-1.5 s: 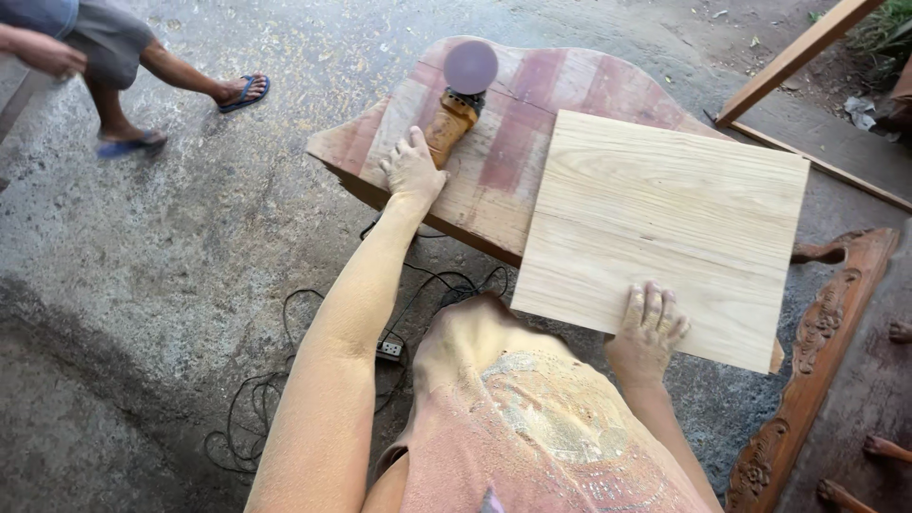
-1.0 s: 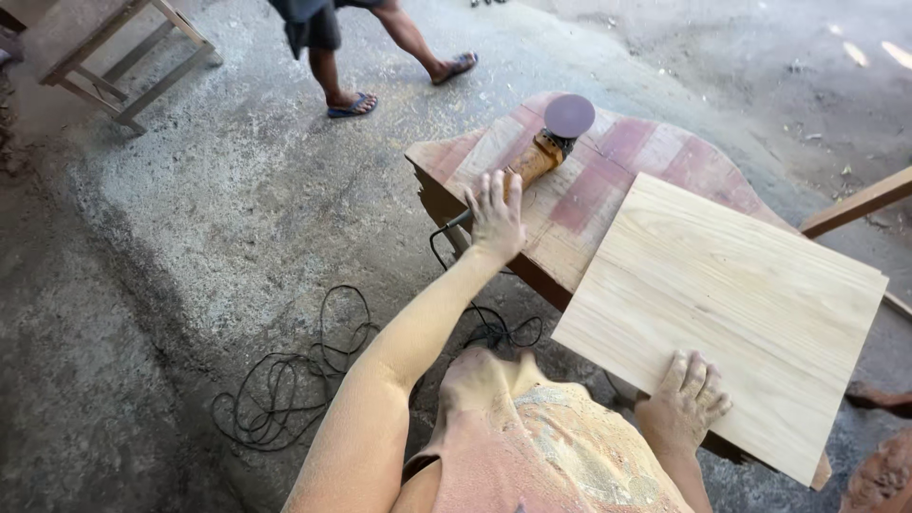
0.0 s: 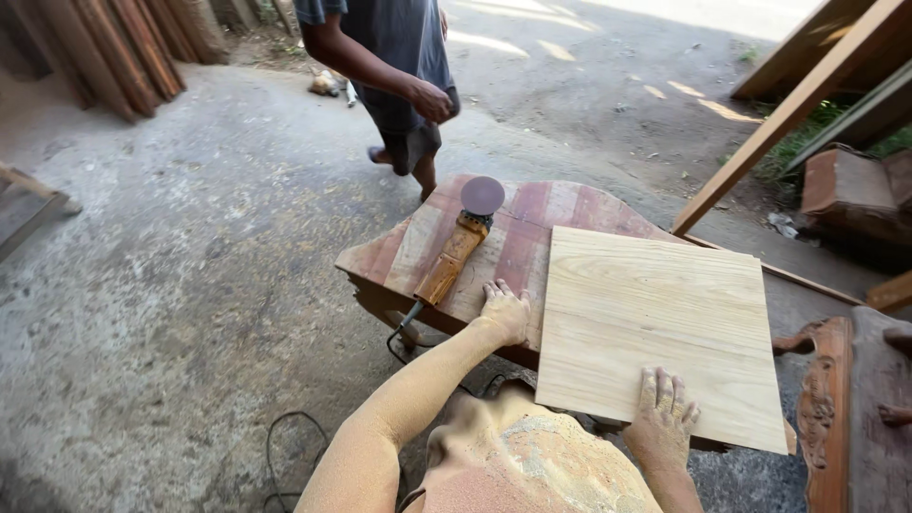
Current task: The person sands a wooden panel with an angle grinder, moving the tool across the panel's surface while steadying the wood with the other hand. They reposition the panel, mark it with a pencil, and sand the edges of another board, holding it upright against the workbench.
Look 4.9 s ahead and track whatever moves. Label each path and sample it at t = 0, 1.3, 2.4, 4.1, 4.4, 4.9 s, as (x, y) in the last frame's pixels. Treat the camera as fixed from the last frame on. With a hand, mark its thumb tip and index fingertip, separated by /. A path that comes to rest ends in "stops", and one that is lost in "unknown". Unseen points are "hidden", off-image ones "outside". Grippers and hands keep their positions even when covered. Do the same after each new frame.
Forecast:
short black and yellow pencil: hidden hidden hidden hidden outside (759, 439)
left hand: (529, 343)/(522, 283) (566, 410)/(575, 367) outside outside/(653, 510) (563, 488)/(556, 442) (576, 427)/(573, 376)
right hand: (631, 414)/(649, 358) outside outside outside outside (753, 433)/(750, 434)

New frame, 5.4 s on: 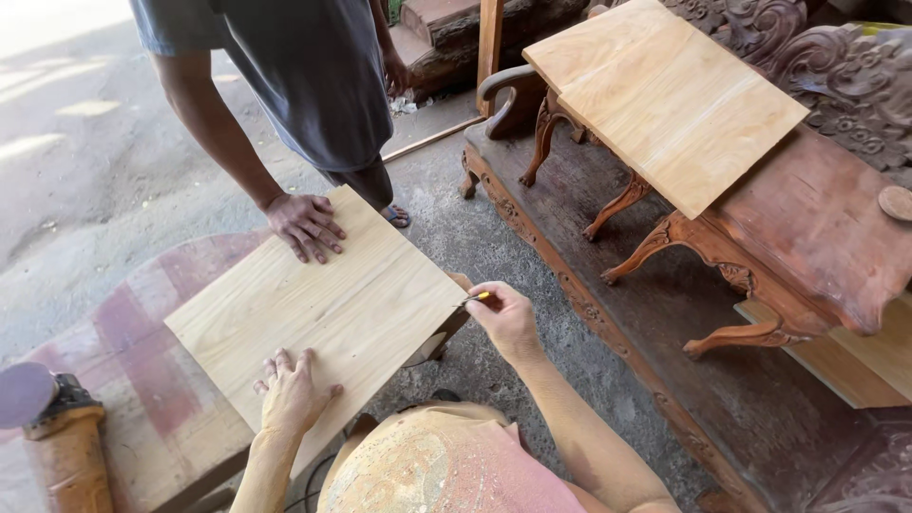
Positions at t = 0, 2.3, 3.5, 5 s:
pale wooden panel: (316, 321) (316, 321) (211, 318) (318, 327)
short black and yellow pencil: (476, 298) (647, 69) (519, 318) (355, 317)
left hand: (345, 386)/(305, 348) (348, 392)/(352, 349) (98, 383)/(108, 339) (327, 395)/(258, 353)
right hand: (469, 304)/(471, 297) (653, 82)/(658, 39) (512, 315)/(511, 312) (353, 319)/(352, 313)

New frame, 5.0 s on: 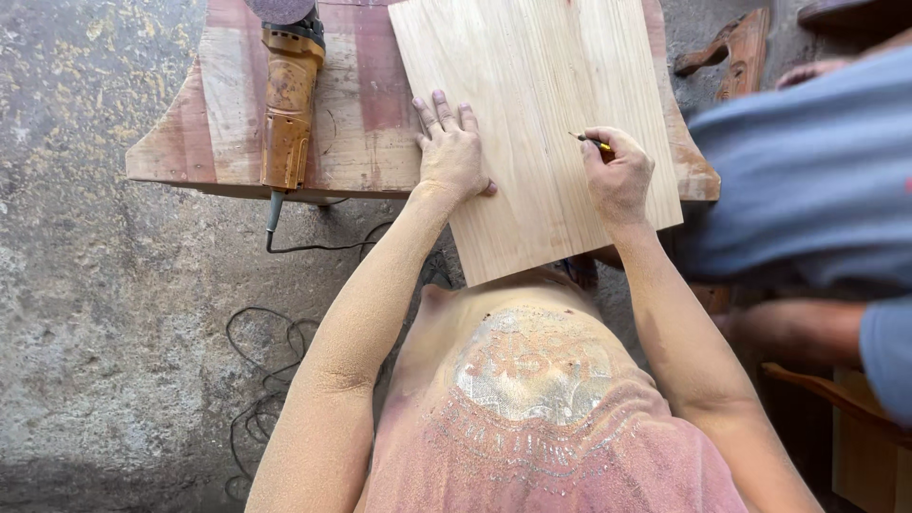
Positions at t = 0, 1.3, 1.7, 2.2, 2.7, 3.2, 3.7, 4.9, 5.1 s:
pale wooden panel: (539, 121) (544, 127) (544, 127) (531, 120) (567, 122) (747, 272) outside outside outside
short black and yellow pencil: (591, 141) (595, 139) (629, 167) (624, 273) (683, 357) (770, 434) (832, 491) outside outside
left hand: (497, 195)/(460, 102) (501, 205)/(466, 111) (501, 199)/(464, 109) (470, 230)/(462, 222) (475, 239)/(476, 209) (608, 354)/(604, 307) (843, 351)/(839, 309) outside/(893, 346) outside/(899, 343)
right hand: (589, 143)/(591, 134) (591, 127)/(585, 128) (627, 168)/(623, 160) (620, 277)/(625, 260) (670, 353)/(682, 337) (755, 422)/(763, 408) (816, 491)/(822, 479) outside outside

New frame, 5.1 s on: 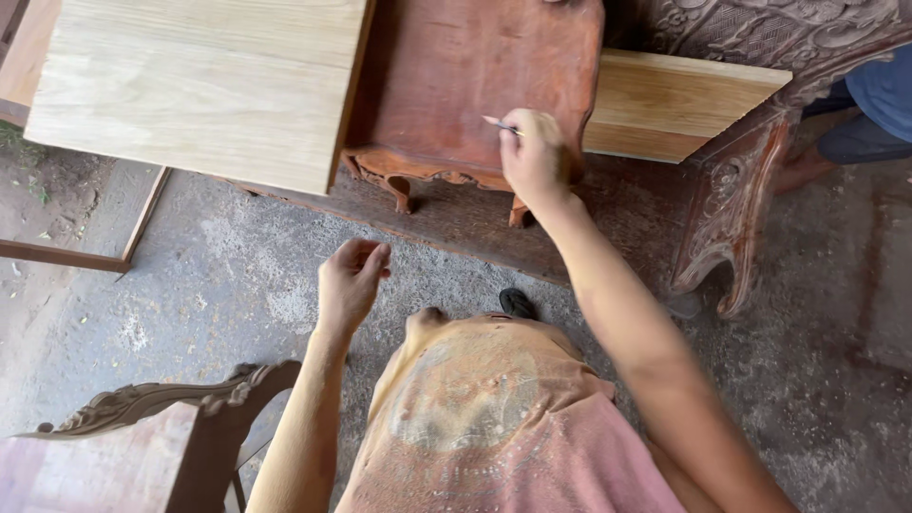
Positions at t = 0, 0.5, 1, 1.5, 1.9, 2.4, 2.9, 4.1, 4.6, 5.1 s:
short black and yellow pencil: (503, 125) (481, 117) stops
two-tone wooden board with white edges: (670, 104) (670, 104) (641, 159) (665, 220) (620, 274) (479, 404) (253, 458) (150, 459) outside outside
left hand: (386, 247)/(384, 251) (416, 287)/(403, 286) (443, 301)/(424, 297) (460, 327)/(443, 321) (456, 378)/(430, 359) outside/(352, 504) outside outside outside outside
right hand: (507, 134)/(511, 128) (616, 95)/(640, 63) (647, 149)/(646, 140) (670, 217)/(667, 215) (627, 290)/(621, 286) (473, 463)/(465, 468) (272, 486)/(268, 472) (212, 446)/(220, 441) outside outside

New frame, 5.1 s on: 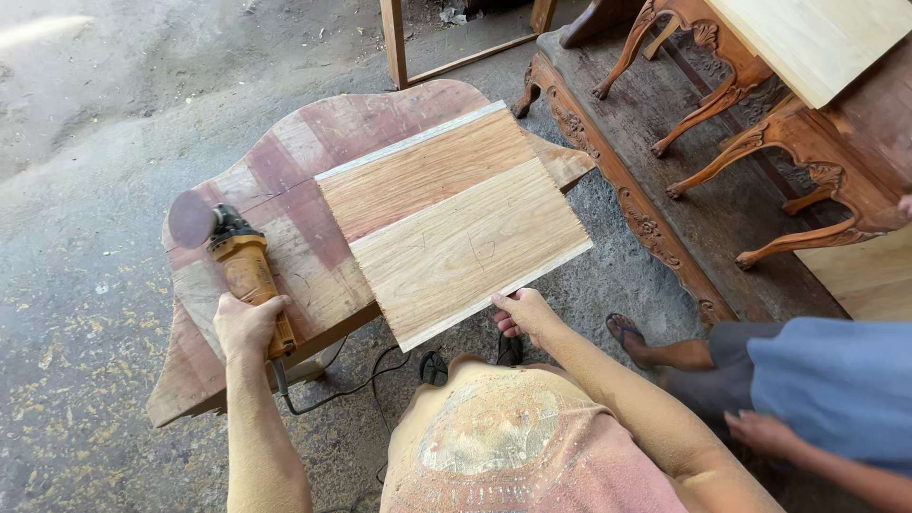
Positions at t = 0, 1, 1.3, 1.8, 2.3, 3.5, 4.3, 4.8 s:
orange angle grinder: (247, 274) (361, 253) (444, 245) (469, 235) (526, 216) (627, 243) (610, 267) (645, 275)
two-tone wooden board with white edges: (453, 221) (444, 231) (444, 231) (444, 231) (444, 231) (444, 231) (443, 228) (432, 236)
left hand: (287, 295)/(247, 300) (393, 311)/(373, 272) (452, 316)/(450, 259) (534, 311)/(530, 256) (611, 312)/(577, 263) (477, 322)/(446, 279) (447, 306)/(452, 266) (431, 330)/(434, 285)
right hand: (491, 292)/(494, 304) (441, 284)/(436, 266) (436, 290)/(429, 257) (537, 270)/(512, 241) (640, 246)/(615, 217) (624, 256)/(631, 233) (582, 285)/(591, 260) (606, 289)/(621, 264)

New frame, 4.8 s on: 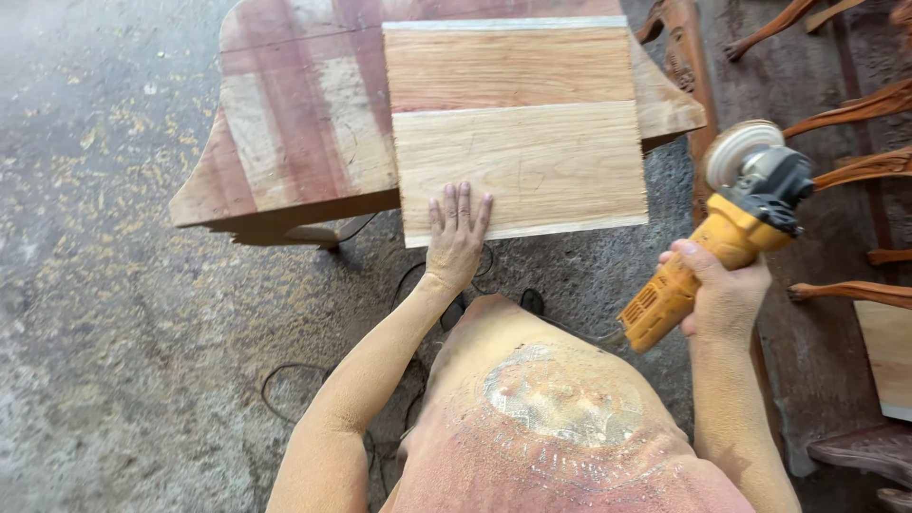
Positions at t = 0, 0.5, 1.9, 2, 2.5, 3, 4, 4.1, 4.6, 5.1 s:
orange angle grinder: (720, 249) (729, 264) (739, 268) (740, 269) (736, 278) (747, 291) (737, 248) (719, 251) (640, 226) (573, 249)
two-tone wooden board with white edges: (513, 128) (507, 125) (507, 125) (507, 125) (506, 125) (499, 135) (486, 144) (471, 140) (465, 131) (465, 131)
left hand: (472, 231)/(493, 186) (424, 237)/(444, 190) (461, 236)/(457, 188) (475, 244)/(456, 194) (413, 219)/(384, 196) (434, 255)/(433, 206) (416, 236)/(426, 204) (408, 224)/(417, 189) (559, 333)/(600, 299) (529, 343)/(560, 330)
right hand: (685, 243)/(712, 223) (704, 258)/(732, 241) (717, 260)/(746, 240) (719, 262)/(744, 244) (720, 267)/(741, 257) (727, 276)/(739, 267) (713, 249)/(731, 225) (702, 248)/(716, 224) (620, 227)/(636, 205) (546, 247)/(561, 227)

